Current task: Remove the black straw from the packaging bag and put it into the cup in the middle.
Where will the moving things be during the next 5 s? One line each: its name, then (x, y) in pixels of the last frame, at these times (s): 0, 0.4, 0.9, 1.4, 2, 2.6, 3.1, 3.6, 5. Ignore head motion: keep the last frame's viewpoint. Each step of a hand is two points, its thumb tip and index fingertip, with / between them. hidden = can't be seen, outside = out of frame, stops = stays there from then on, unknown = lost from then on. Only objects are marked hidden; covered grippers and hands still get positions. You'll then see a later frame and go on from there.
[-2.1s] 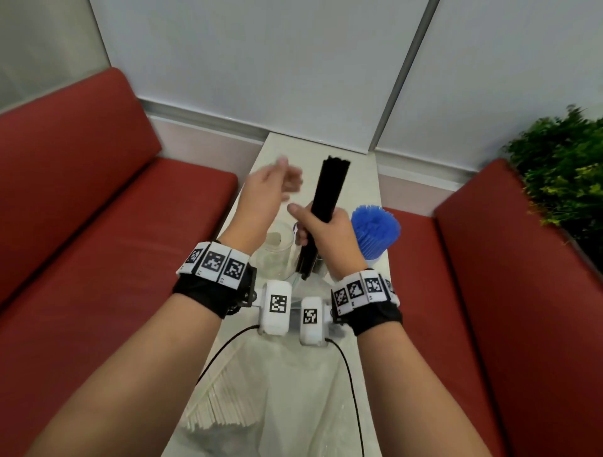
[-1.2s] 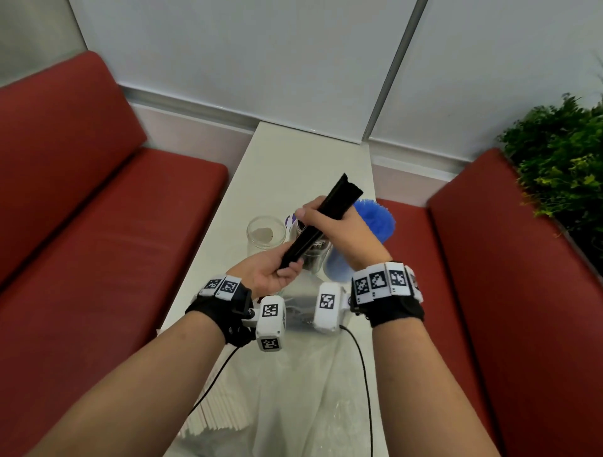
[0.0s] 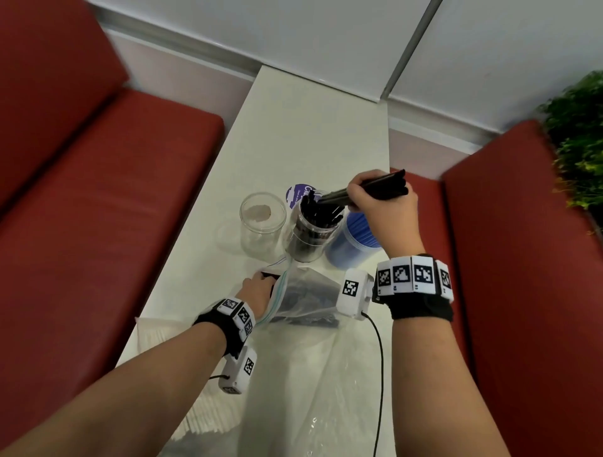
bundle of black straws: (358, 192) (343, 208) (332, 198) hidden hidden hidden hidden hidden hidden
bundle of black straws: hidden hidden hidden hidden hidden (331, 248) (372, 225) (353, 218) (358, 190)
clear zip bag for black straws: (301, 300) (303, 301) (299, 300) (291, 299) (265, 350) (288, 390) (288, 390) (288, 390) (306, 308)
left hand: (269, 292)/(272, 277) (263, 301)/(273, 278) (258, 303)/(266, 289) (255, 294)/(257, 299) (256, 252)/(256, 253) (298, 146)/(321, 173) (333, 254)/(348, 267) (320, 240)/(323, 257) (265, 314)/(266, 288)
right hand: (355, 189)/(352, 188) (333, 209)/(332, 205) (329, 184)/(333, 173) (323, 200)/(318, 177) (249, 277)/(258, 288) (289, 216)/(305, 238) (338, 183)/(352, 203) (327, 208)/(335, 215) (341, 192)/(344, 193)

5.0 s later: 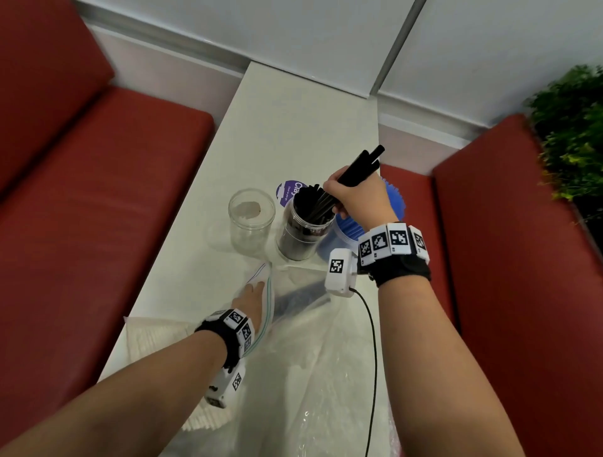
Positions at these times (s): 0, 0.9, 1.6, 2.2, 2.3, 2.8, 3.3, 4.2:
bundle of black straws: (298, 298) (288, 297) (254, 277) (283, 240) (313, 225) (338, 215) (317, 219) (352, 185)
clear zip bag for black straws: (297, 303) (291, 304) (266, 321) (262, 353) (262, 353) (262, 353) (262, 353) (298, 298)
left hand: (256, 310)/(256, 285) (250, 307)/(246, 298) (233, 289)/(230, 277) (287, 124)/(309, 148) (264, 157)/(288, 178) (315, 246)/(330, 250) (293, 240)/(300, 249) (254, 293)/(256, 292)
right hand: (328, 187)/(331, 187) (311, 172)/(323, 144) (252, 288)/(236, 255) (243, 229)/(264, 247) (270, 206)/(294, 229) (293, 200)/(310, 218) (301, 208)/(305, 205) (345, 174)/(349, 175)

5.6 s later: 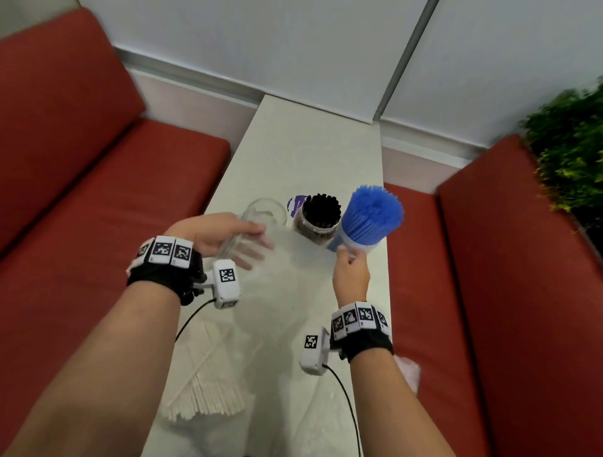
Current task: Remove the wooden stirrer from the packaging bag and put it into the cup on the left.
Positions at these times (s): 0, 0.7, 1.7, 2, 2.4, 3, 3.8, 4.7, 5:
clear zip bag for black straws: (290, 273) (328, 250) (339, 264) (333, 272) (367, 284) (417, 344) (410, 287) (429, 258) (374, 241)
left hand: (266, 229)/(266, 244) (279, 151)/(278, 151) (288, 163)/(282, 124) (250, 148)/(248, 119) (263, 164)/(281, 138) (300, 134)/(299, 119) (217, 136)/(226, 154) (295, 200)/(306, 206) (294, 164)/(288, 174)
right hand: (343, 246)/(345, 247) (430, 219)/(398, 228) (384, 231)/(431, 219) (355, 279)/(379, 210) (434, 207)/(412, 207) (499, 202)/(474, 229) (522, 219)/(486, 234) (512, 247)/(482, 253) (387, 238)/(372, 255)

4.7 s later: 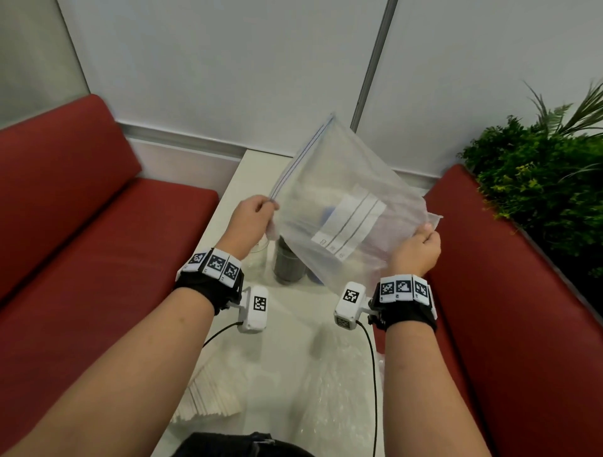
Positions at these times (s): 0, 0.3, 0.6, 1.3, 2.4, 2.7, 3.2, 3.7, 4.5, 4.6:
clear zip bag for black straws: (347, 209) (314, 205) (309, 219) (304, 208) (324, 222) (324, 215) (311, 256) (361, 291) (371, 387) (367, 378)
left hand: (269, 206)/(279, 211) (266, 178)/(263, 186) (257, 170)/(252, 196) (297, 195)/(303, 175) (259, 147)/(266, 167) (274, 184)/(300, 192) (270, 218)/(276, 218) (370, 220)/(383, 213) (332, 364)/(338, 346) (330, 358)/(331, 338)
right hand: (431, 225)/(413, 233) (344, 232)/(337, 250) (372, 230)/(362, 246) (325, 192)/(321, 198) (374, 212)/(368, 231) (378, 207)/(367, 220) (380, 271)/(382, 271) (360, 293)/(360, 289) (318, 406)/(345, 377) (313, 397)/(345, 367)

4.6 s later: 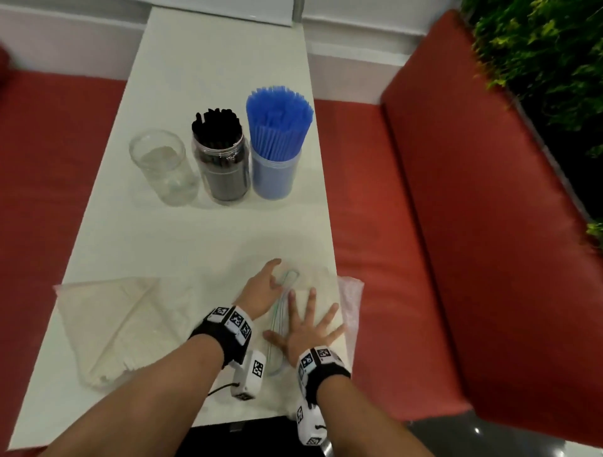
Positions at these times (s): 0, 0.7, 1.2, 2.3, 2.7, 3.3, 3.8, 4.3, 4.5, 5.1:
clear zip bag for black straws: (309, 318) (295, 250) stops
zip bag of wooden stirrers: (118, 328) (126, 332) (140, 268) (66, 219) (111, 228) (131, 235) (126, 264) (123, 260) (120, 248) (114, 241)
left hand: (280, 285)/(281, 262) (127, 302)/(61, 278) (122, 279)/(125, 292) (116, 179)/(110, 184) (139, 207)/(149, 203) (97, 209)/(96, 210) (127, 217)/(150, 246) (118, 239)/(147, 266) (114, 248)/(130, 255) (99, 238)/(109, 229)
right hand: (264, 326)/(298, 290) (193, 274)/(200, 257) (166, 292)/(178, 267) (108, 183)/(112, 174) (137, 197)/(157, 198) (210, 216)/(207, 225) (168, 214)/(160, 243) (178, 243)/(174, 243) (176, 248)/(166, 246) (172, 228)/(162, 236)

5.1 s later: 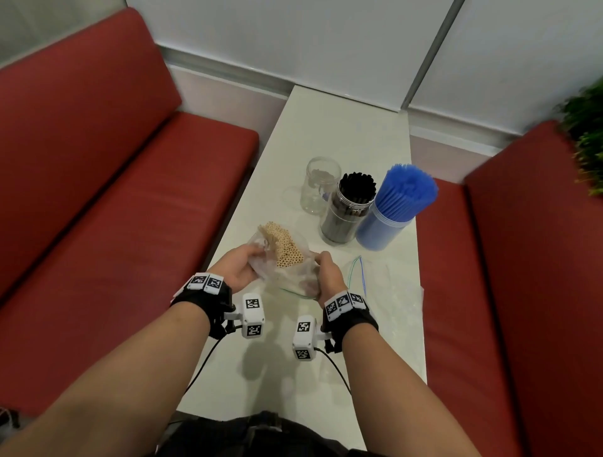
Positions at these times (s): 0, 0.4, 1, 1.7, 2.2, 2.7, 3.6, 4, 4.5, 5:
zip bag of wooden stirrers: (285, 256) (284, 252) (291, 246) (272, 260) (272, 257) (280, 266) (276, 272) (291, 273) stops
small bunch of wooden stirrers: hidden hidden hidden hidden hidden hidden (281, 242) (306, 227) (312, 183) (306, 182)
left hand: (262, 251)/(269, 245) (269, 253)/(278, 254) (267, 265)/(276, 253) (254, 263)/(261, 260) (238, 227)/(268, 245) (245, 248)/(250, 259) (252, 236)/(261, 258) (245, 233)/(250, 238) (283, 197)/(301, 204) (287, 197)/(291, 207)
right hand: (312, 256)/(300, 260) (303, 276)/(295, 257) (307, 263)/(310, 242) (286, 282)/(296, 253) (294, 287)/(302, 248) (278, 290)/(280, 253) (277, 246)/(271, 250) (311, 214)/(302, 219) (327, 160)/(320, 157) (309, 167)/(307, 168)

